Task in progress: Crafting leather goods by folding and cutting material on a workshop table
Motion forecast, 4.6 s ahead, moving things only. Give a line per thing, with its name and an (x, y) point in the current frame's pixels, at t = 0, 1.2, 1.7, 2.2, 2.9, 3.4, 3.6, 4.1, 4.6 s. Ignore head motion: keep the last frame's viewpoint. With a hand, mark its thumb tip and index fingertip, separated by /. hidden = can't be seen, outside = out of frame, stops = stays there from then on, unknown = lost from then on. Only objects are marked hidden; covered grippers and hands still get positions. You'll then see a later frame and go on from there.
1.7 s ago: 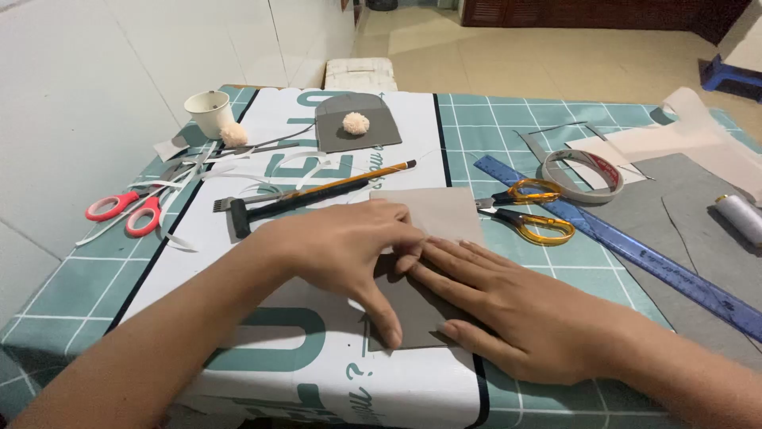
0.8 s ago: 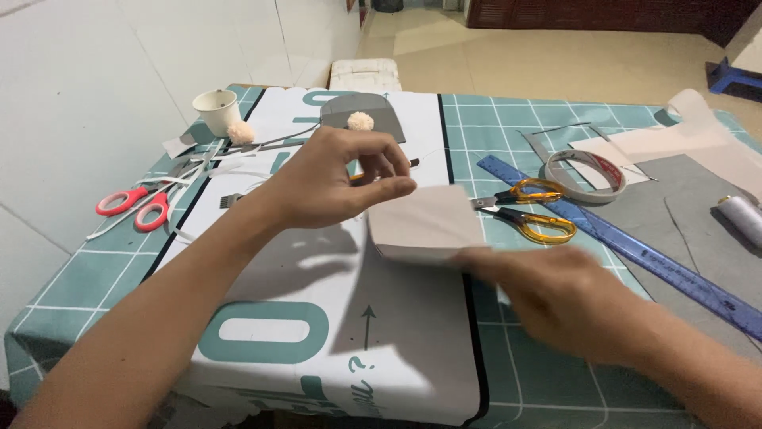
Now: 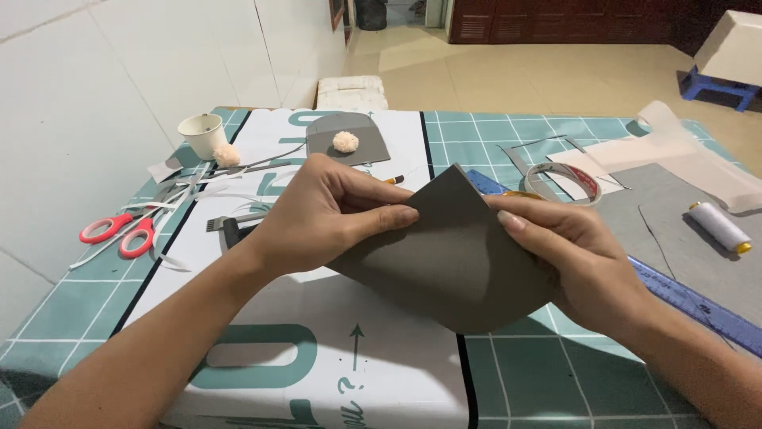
small dark gray leather rectangle: (458, 250) (451, 380) (472, 415) (452, 423) outside (411, 289) (429, 249) (447, 277) (447, 310)
large beige leather rectangle: (411, 250) (443, 320) (458, 321) (441, 363) (443, 299) (436, 295) stops
left hand: (413, 217)/(422, 202) (451, 352)/(429, 355) outside unknown
right hand: (509, 220)/(470, 203) (449, 263)/(417, 245) (449, 254)/(419, 232) (455, 252)/(430, 230) (441, 267)/(417, 230) (468, 216)/(446, 207) (520, 193)/(454, 207) (486, 281)/(472, 265) (496, 300)/(471, 279)

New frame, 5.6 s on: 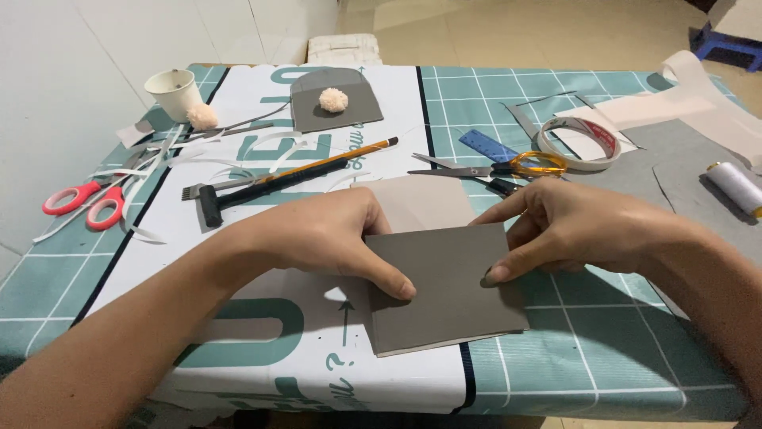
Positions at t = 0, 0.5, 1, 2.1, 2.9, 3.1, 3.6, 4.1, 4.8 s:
left hand: (413, 296)/(386, 299) (416, 302)/(379, 301) (413, 303)/(369, 295) (410, 303)/(373, 295) (410, 307)/(370, 296) (411, 307)/(368, 297) (407, 309)/(358, 289) (409, 308)/(366, 292) (407, 312)/(385, 276)
right hand: (489, 276)/(457, 253) (490, 276)/(457, 253) (491, 276)/(459, 253) (487, 277)/(456, 251) (487, 278)/(456, 253) (488, 277)/(456, 252) (487, 281)/(458, 251) (487, 283)/(456, 252) (483, 286)/(468, 241)

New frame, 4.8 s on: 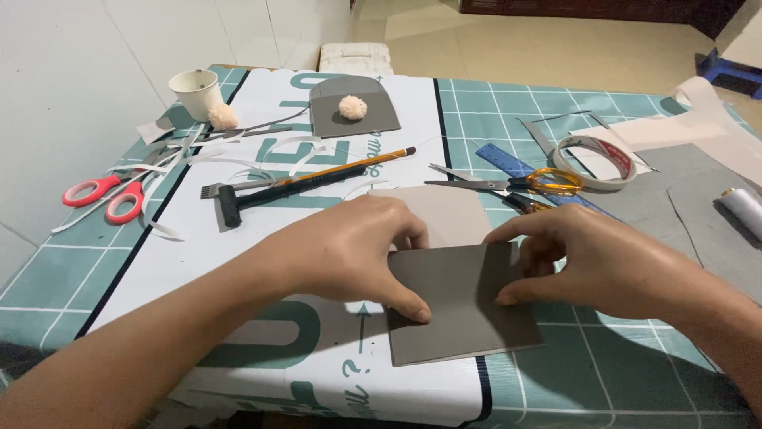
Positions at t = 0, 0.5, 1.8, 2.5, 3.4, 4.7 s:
left hand: (425, 321)/(402, 284) (406, 263)/(390, 274) (400, 265)/(389, 276) stops

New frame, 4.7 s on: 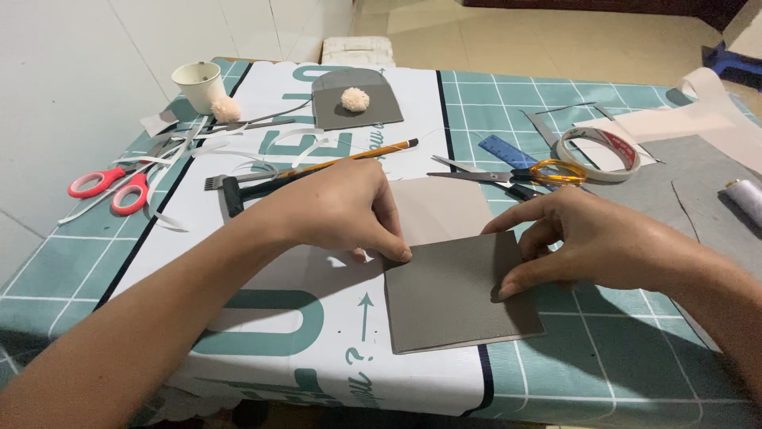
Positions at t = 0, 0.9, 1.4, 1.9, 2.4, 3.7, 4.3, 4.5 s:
left hand: (403, 258)/(397, 267) (408, 257)/(398, 266) (406, 257)/(397, 265) (405, 258)/(394, 264) (409, 255)/(393, 264) (407, 254)/(391, 263) (465, 276)/(486, 235) (457, 336)/(478, 255)
right hand: (500, 289)/(482, 240) (500, 287)/(480, 240) (500, 290)/(482, 239) (494, 294)/(490, 241) (526, 290)/(525, 242) (490, 250)/(446, 208) (470, 307)/(422, 244) (469, 309)/(427, 232)

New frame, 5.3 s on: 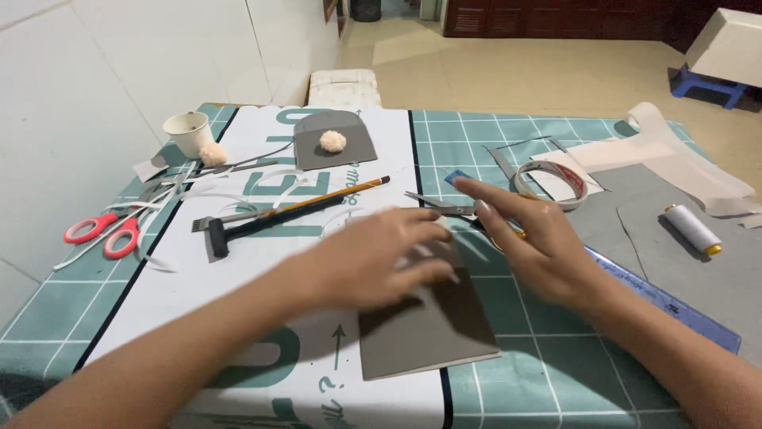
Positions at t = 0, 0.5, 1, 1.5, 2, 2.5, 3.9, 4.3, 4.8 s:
small dark gray leather rectangle: (423, 324) (427, 326) (403, 340) (440, 251) (450, 204) (463, 290) (483, 328) (540, 336) (430, 217)
large beige leather rectangle: (417, 288) (418, 290) (381, 306) (394, 265) (405, 233) (418, 278) (462, 256) (492, 218) (564, 163)
left hand: (445, 277)/(448, 254) (464, 324)/(471, 255) (431, 366)/(466, 308) (445, 204)/(436, 211) (387, 215)/(422, 171) (435, 231)/(432, 201) (496, 294)/(497, 291) (521, 342)/(519, 354) (417, 187)/(421, 169)
right hand: (482, 211)/(454, 183) (491, 216)/(476, 183) (486, 220)/(480, 193) (464, 265)/(435, 235) (475, 244)/(458, 209) (469, 238)/(452, 239) (485, 212)/(484, 219) (516, 184)/(507, 187) (614, 140)/(606, 139)

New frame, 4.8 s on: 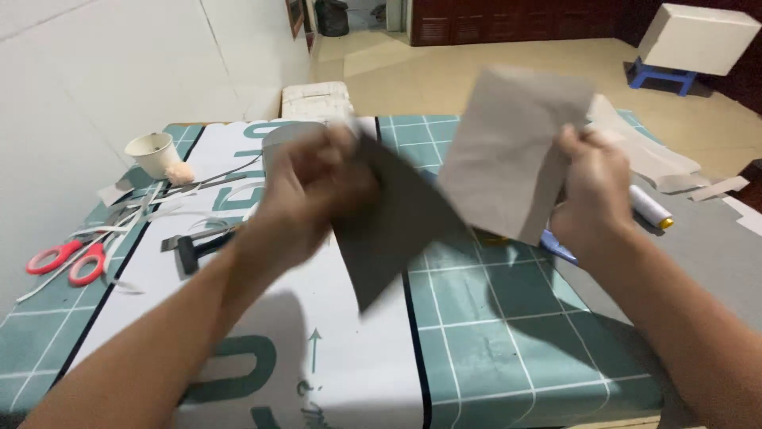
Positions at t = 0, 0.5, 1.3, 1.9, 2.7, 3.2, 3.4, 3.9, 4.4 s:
small dark gray leather rectangle: (387, 214) (426, 228) (296, 170) (403, 271) (405, 312) (385, 275) (355, 215) (379, 215) (387, 246)
large beige leather rectangle: (516, 155) (485, 137) (397, 293) stops
left hand: (369, 186)/(372, 169) (418, 178)/(426, 204) (313, 142)/(315, 163) (377, 298)/(380, 288) (360, 334)/(346, 332) (350, 301)/(346, 300) (344, 245)/(347, 242) (349, 261)/(351, 262) (337, 288)/(342, 282)
right hand: (559, 131)/(552, 130) (517, 139)/(534, 128) (441, 284)/(456, 284) (454, 290)/(477, 268) (464, 326)/(495, 315) (453, 253)/(437, 236) (426, 256)/(421, 253) (374, 387)/(372, 393) (542, 336)/(544, 380)

